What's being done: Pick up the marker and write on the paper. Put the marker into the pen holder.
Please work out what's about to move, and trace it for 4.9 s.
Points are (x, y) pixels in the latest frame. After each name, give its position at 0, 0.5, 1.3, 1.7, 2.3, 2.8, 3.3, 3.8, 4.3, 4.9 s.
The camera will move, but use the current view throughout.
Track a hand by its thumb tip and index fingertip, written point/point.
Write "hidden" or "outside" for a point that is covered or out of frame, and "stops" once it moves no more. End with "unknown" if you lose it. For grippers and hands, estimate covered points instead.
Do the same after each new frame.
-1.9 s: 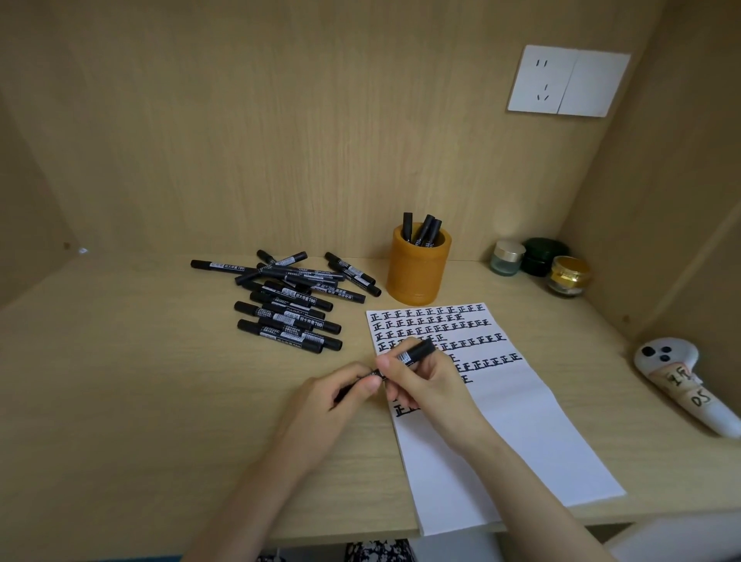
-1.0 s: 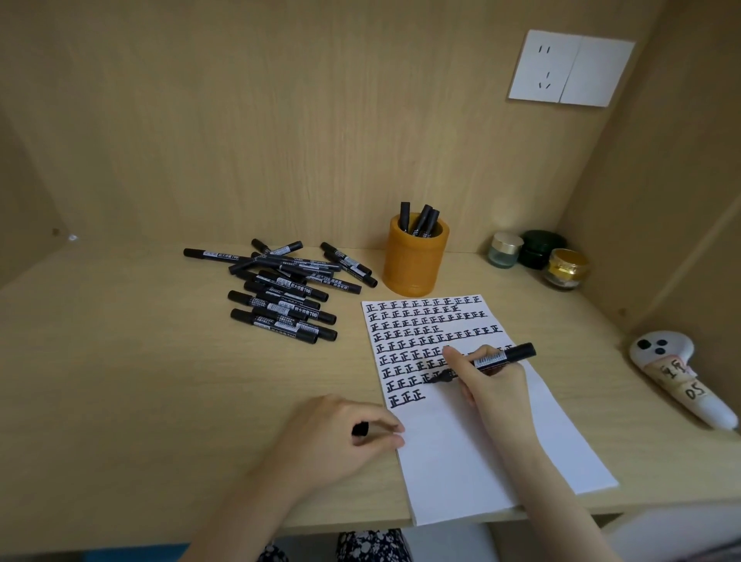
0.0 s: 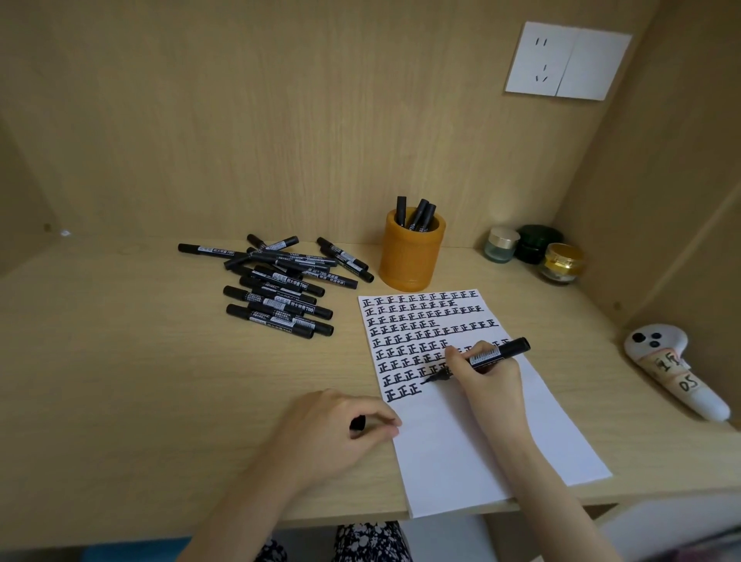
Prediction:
black marker: (478, 360) (478, 361) (477, 364) (477, 364) (495, 360) (468, 361) (428, 371) (397, 369) (388, 360) (444, 211)
left hand: (404, 430)/(407, 417) (403, 426)/(407, 416) (403, 427)/(407, 418) (401, 427)/(406, 417) (402, 426)/(407, 417) (389, 406)/(377, 374) (385, 408)/(372, 388) (377, 394)/(368, 382) (374, 373)/(371, 363) (349, 334)/(351, 318)
right hand: (449, 347)/(463, 371) (451, 352)/(462, 373) (447, 355)/(463, 372) (449, 355)/(467, 378) (463, 342)/(477, 365) (448, 335)/(467, 367) (401, 355)/(417, 373) (375, 368)/(382, 366) (391, 344)/(402, 313) (440, 210)/(448, 201)

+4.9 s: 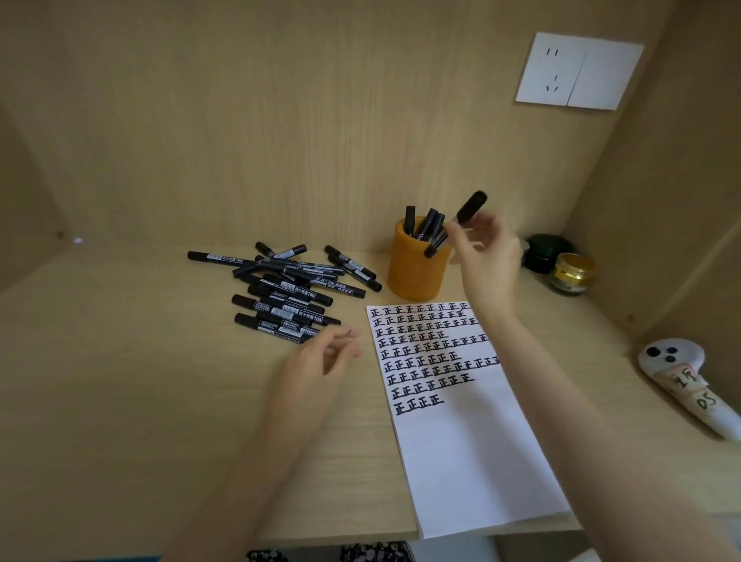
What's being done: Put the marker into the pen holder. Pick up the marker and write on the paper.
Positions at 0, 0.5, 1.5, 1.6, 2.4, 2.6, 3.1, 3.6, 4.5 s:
black marker: (455, 224) (428, 216) (419, 223) (419, 223) hidden hidden hidden hidden hidden
black marker: (296, 328) (296, 328) (305, 329) (324, 324) (386, 346) (386, 352) (432, 350) (495, 368) (496, 374)
left hand: (357, 346)/(359, 330) (326, 347)/(333, 328) (301, 350)/(311, 318) (302, 347)/(311, 317) (370, 359)/(374, 352) (370, 365)/(376, 367) (384, 378)/(385, 355) (404, 414)/(394, 393) (402, 424)/(394, 401)
right hand: (450, 223)/(459, 213) (428, 218)/(434, 188) (334, 337)/(339, 330) (351, 325)/(351, 320) (379, 332)/(378, 343) (384, 334)/(384, 356) (436, 323)/(433, 345) (468, 349)/(473, 361) (462, 362)/(472, 389)

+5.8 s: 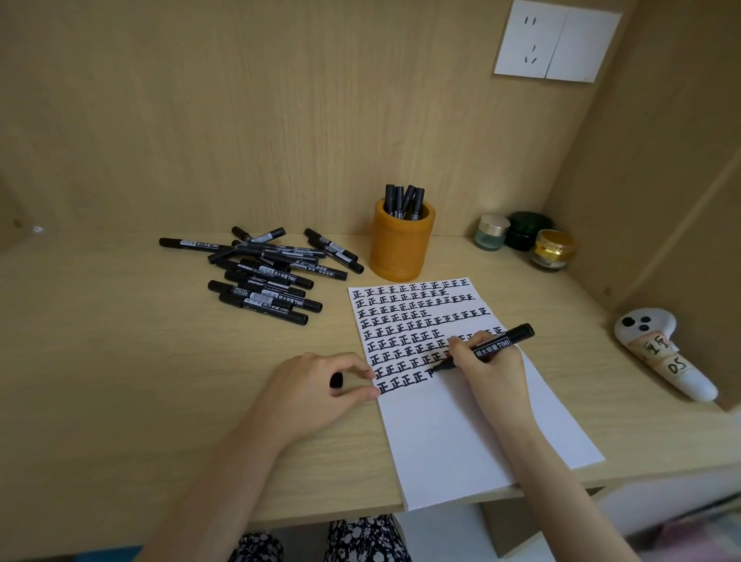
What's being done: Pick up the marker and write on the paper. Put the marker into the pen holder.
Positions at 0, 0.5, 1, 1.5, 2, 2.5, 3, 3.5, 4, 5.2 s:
black marker: (483, 349) (480, 351) (484, 350) (492, 349) (501, 341) (464, 337) (426, 343) (408, 329) (409, 282) (409, 201)
left hand: (383, 395)/(378, 378) (381, 393)/(375, 378) (380, 393)/(376, 379) (382, 391)/(378, 379) (372, 369)/(372, 330) (383, 371)/(378, 334) (394, 376)/(384, 355) (381, 358)/(373, 338) (383, 314)/(369, 295) (290, 328)/(301, 300)
right hand: (453, 341)/(462, 365) (450, 344)/(460, 366) (452, 344)/(466, 366) (462, 342)/(470, 366) (477, 314)/(470, 336) (438, 316)/(458, 344) (401, 334)/(407, 350) (409, 311)/(407, 319) (394, 287)/(396, 276) (414, 208)/(408, 216)

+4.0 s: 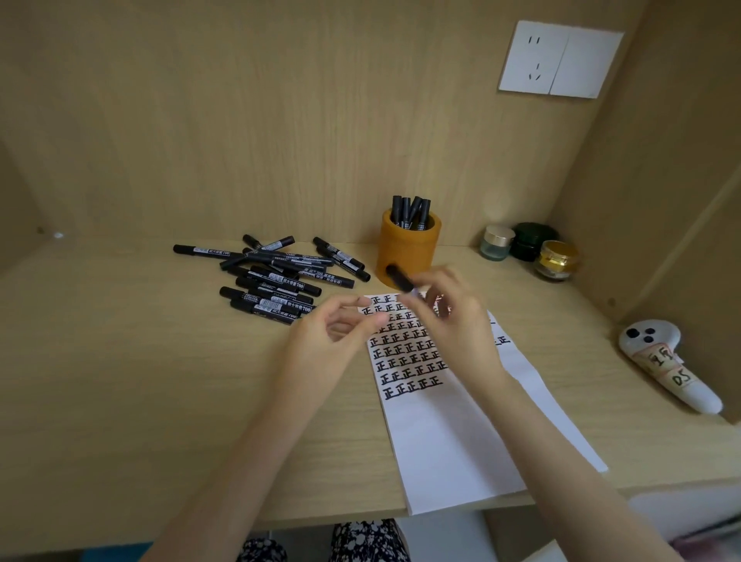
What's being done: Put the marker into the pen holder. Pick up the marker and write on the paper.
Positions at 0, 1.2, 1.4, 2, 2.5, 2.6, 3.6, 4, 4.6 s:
black marker: (415, 291) (416, 212) (415, 211) hidden hidden hidden hidden hidden hidden
black marker: (271, 314) (271, 314) (272, 314) (301, 331) (359, 326) (366, 325) (458, 342) (495, 346) (495, 355)
left hand: (390, 322)/(376, 303) (298, 334)/(310, 307) (296, 333)/(312, 305) (342, 332)/(344, 316) (353, 342)/(347, 315) (351, 336)/(356, 326) (407, 382)/(393, 367) (404, 417)/(391, 407) (407, 426)/(397, 416)
right hand: (400, 295)/(402, 285) (420, 219)/(415, 226) (438, 226)/(431, 214) (369, 313)/(358, 310) (389, 308)/(376, 315) (392, 309)/(380, 315) (437, 323)/(437, 326) (462, 334)/(472, 356) (464, 346)/(478, 362)

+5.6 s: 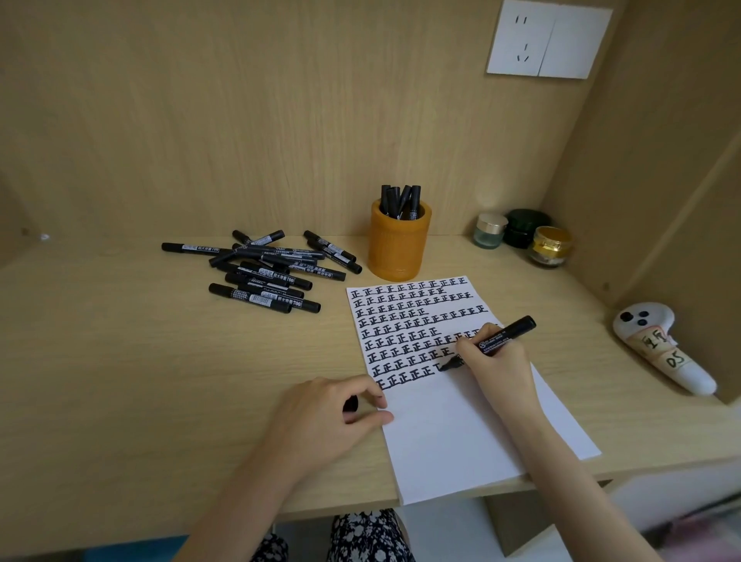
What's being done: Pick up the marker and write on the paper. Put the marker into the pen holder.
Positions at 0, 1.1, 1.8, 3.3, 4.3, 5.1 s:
black marker: (489, 344) (488, 345) (494, 344) (397, 350) (375, 333) (426, 176)
left hand: (397, 415)/(388, 404) (398, 415)/(391, 406) (397, 414)/(389, 403) (371, 381)/(360, 364) (357, 357)/(353, 337) (320, 319)/(327, 307)
right hand: (460, 342)/(473, 356) (458, 341)/(471, 357) (464, 342)/(477, 354) (378, 343)/(379, 353) (390, 320)/(399, 291) (425, 174)/(435, 160)

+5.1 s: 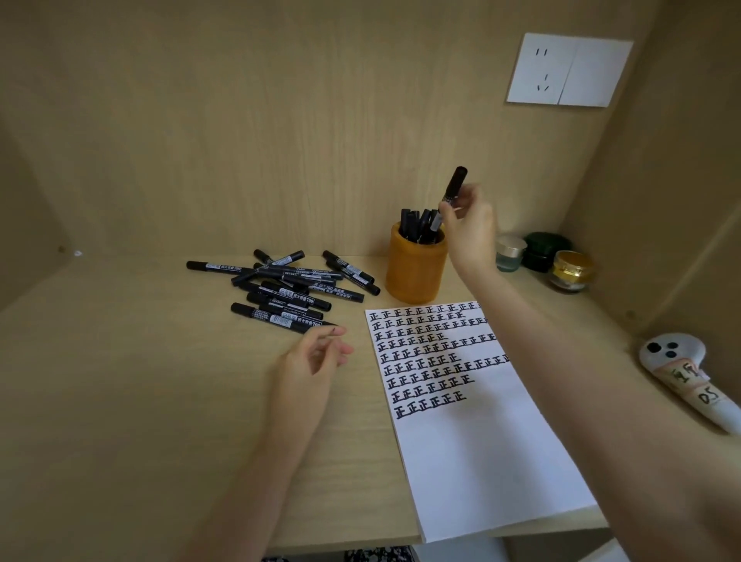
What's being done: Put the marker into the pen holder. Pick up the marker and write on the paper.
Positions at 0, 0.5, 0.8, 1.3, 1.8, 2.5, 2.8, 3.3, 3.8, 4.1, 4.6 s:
black marker: (447, 203) (433, 224) (432, 225) (432, 225) hidden hidden hidden hidden hidden hidden hidden
black marker: (299, 316) (299, 316) (299, 316) (302, 318) (369, 313) (423, 366) (422, 377) (515, 360) (525, 368) (520, 370) (517, 369)
left hand: (341, 343)/(348, 331) (336, 342)/(345, 330) (304, 335)/(307, 315) (299, 342)/(301, 318) (347, 343)/(319, 299) (397, 382)/(404, 378) (416, 392)/(417, 400) (416, 430)/(411, 422) (423, 451)/(420, 438) stops
right hand: (446, 200)/(456, 186) (435, 229)/(439, 201) (376, 270)/(371, 263) (333, 324)/(338, 319) (414, 313)/(411, 317) (398, 357)/(407, 389) (402, 361)/(410, 393) (490, 341)/(486, 350) (491, 357)/(505, 376) (487, 359)/(496, 379) (489, 359)/(501, 381)

